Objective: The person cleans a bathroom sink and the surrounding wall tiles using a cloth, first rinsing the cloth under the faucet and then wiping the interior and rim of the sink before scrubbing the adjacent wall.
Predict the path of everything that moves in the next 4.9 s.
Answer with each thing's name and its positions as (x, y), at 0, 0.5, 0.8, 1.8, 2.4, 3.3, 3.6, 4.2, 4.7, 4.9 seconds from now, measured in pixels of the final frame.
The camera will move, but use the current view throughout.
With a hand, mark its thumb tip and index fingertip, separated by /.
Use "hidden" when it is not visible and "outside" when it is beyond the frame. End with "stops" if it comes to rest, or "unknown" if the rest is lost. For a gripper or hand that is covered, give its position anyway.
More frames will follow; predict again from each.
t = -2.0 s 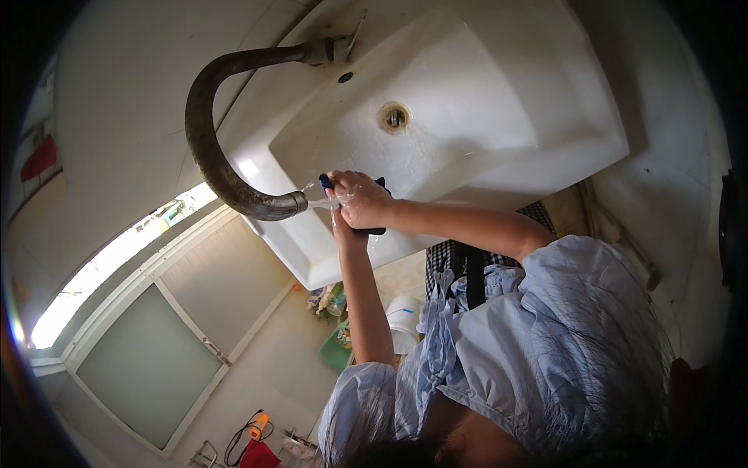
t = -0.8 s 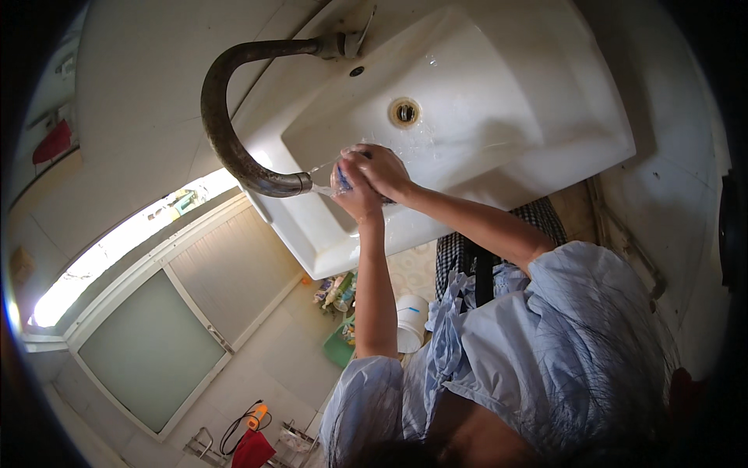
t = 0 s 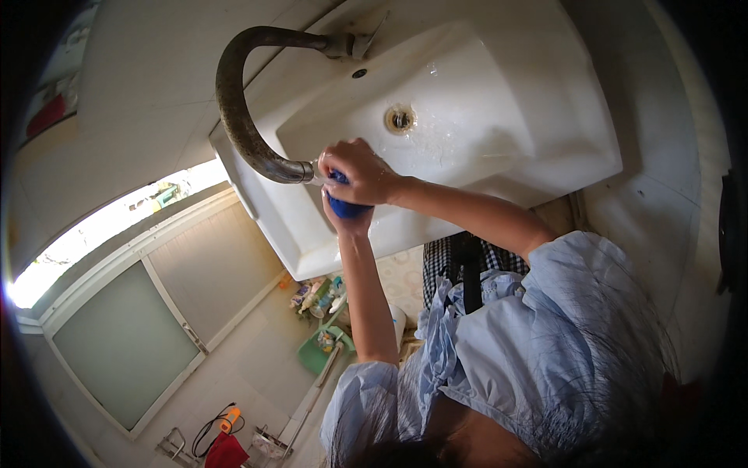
dark blue cloth: (346, 197) (370, 164) (377, 183) (376, 174) (378, 164) (342, 205) (365, 165) (377, 182) (420, 133) (432, 123)
left hand: (323, 181)/(346, 156) (398, 176)/(344, 136) (391, 169)/(366, 161) (366, 161)/(368, 156) (389, 139)/(386, 151) (320, 199)/(338, 180) (369, 192)/(342, 177) (387, 195)/(357, 166) (429, 147)/(397, 116) (436, 135)/(406, 108)
right hand: (330, 198)/(325, 185) (368, 128)/(351, 136) (378, 141)/(372, 156) (367, 143)/(355, 161) (374, 138)/(366, 148) (329, 173)/(328, 168) (362, 129)/(370, 127) (342, 155)/(345, 149) (416, 68)/(418, 86) (433, 18)/(451, 17)

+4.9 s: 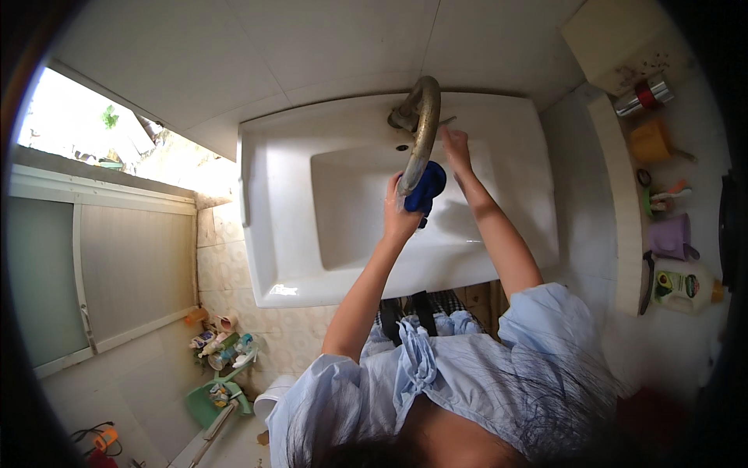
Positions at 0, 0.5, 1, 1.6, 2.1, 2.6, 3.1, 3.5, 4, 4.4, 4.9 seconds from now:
dark blue cloth: (427, 190) (402, 199) (397, 204) (420, 207) (422, 211) (424, 228) (421, 221) (408, 214) (412, 219) (415, 213) (421, 228)
left hand: (428, 198)/(412, 175) (405, 206)/(391, 185) (394, 201)/(385, 185) (439, 228)/(416, 177) (438, 187)/(421, 188) (416, 196)/(431, 202) (413, 202)/(416, 198) (400, 197)/(399, 181) (409, 197)/(410, 196) (396, 189)/(401, 186) (415, 205)/(415, 191)
right hand: (443, 125)/(450, 128) (433, 107)/(433, 117) (412, 207)/(394, 217) (429, 185)/(413, 181) (437, 182)/(421, 190) (412, 193)/(417, 164) (433, 195)/(407, 201) (414, 188)/(400, 196) (416, 203)/(420, 200) (450, 191)/(420, 183) (426, 193)/(413, 196)

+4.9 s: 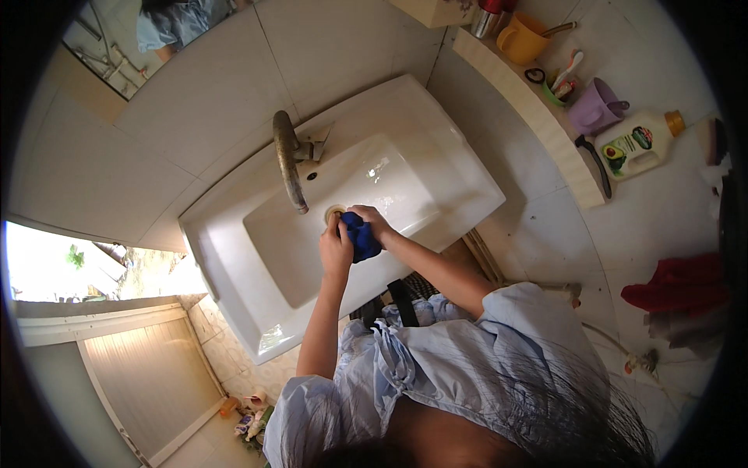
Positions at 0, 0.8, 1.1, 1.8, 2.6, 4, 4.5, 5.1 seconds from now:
dark blue cloth: (360, 236) (366, 225) (374, 227) (379, 220) (385, 195) (413, 165) (379, 196) (383, 182)
left hand: (342, 219)/(338, 207) (348, 224)/(351, 221) (364, 229)/(352, 230) (352, 229)/(356, 232) (327, 188)/(332, 183) (408, 236)/(421, 195) (396, 194)/(387, 163) (299, 215)/(326, 203)
right hand: (350, 204)/(341, 212) (372, 194)/(369, 204) (368, 223)/(371, 211) (397, 159)/(392, 168) (440, 118)/(442, 128) (403, 39)/(408, 32) (432, 165)/(409, 189) (422, 97)/(415, 111)

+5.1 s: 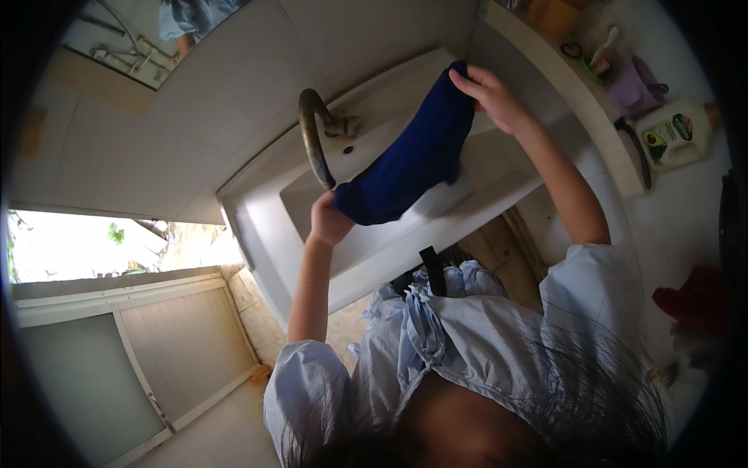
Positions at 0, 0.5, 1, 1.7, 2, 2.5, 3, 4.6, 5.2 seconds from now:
dark blue cloth: (415, 156) (454, 134) (451, 101) (470, 153) (466, 132) (450, 132) (432, 106) (494, 182) (423, 78)
left hand: (333, 188)/(359, 176) (346, 168)/(367, 170) (339, 71)/(345, 88) (420, 198)/(418, 217) (400, 132)/(405, 137) (444, 140)/(436, 122) (437, 110)/(426, 94) (502, 191)/(503, 171) (410, 86)/(403, 69)
right hand: (451, 69)/(446, 84) (488, 61)/(494, 68) (543, 4)/(538, 12) (556, 163)/(557, 170) (526, 106)/(521, 109) (462, 136)/(466, 114) (445, 103)/(442, 87) (512, 191)/(522, 169) (411, 78)/(416, 61)

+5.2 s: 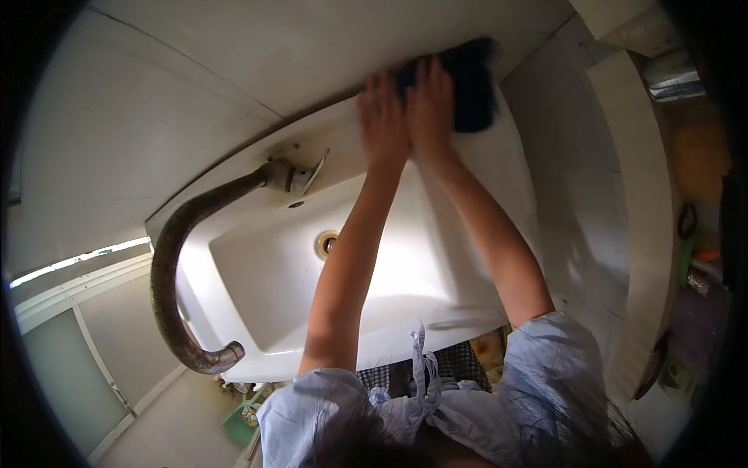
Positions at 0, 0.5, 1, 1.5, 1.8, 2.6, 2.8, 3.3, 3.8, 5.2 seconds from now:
dark blue cloth: (442, 87) (435, 109) (491, 237) (450, 305) (458, 274) (506, 261) (503, 272) (453, 307) (331, 341) (241, 343)
left hand: (417, 93)/(412, 64) (446, 122)/(449, 98) (497, 270)/(501, 248) (429, 343)/(434, 316) (454, 299)/(445, 264) (517, 309)/(537, 276) (505, 312)/(529, 301) (429, 333)/(446, 315) (331, 351)/(316, 340) (240, 344)/(220, 328)
right hand: (421, 82)/(437, 56) (465, 113)/(464, 82) (514, 272)/(521, 250) (440, 320)/(459, 298) (448, 272)/(464, 241) (539, 275)/(552, 257) (519, 297)/(529, 283) (465, 318)/(491, 304) (346, 346)/(352, 327) (243, 330)/(238, 319)

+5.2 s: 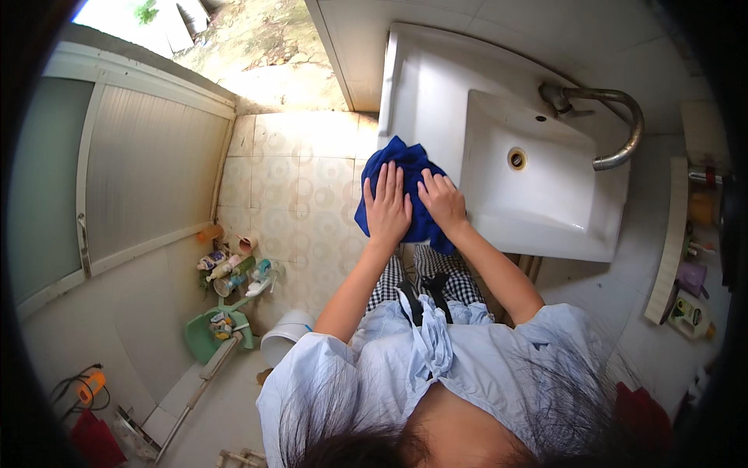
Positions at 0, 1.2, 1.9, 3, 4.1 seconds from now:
dark blue cloth: (408, 193) (408, 189) (417, 71) (436, 106) (421, 58)
left hand: (407, 192)/(398, 166) (382, 220)/(360, 195) (401, 59)/(376, 45) (443, 137)/(428, 107) (417, 47)/(400, 28)
right hand: (420, 181)/(426, 167) (411, 238)/(397, 205) (410, 74)/(407, 51) (441, 116)/(442, 97) (440, 55)/(445, 38)

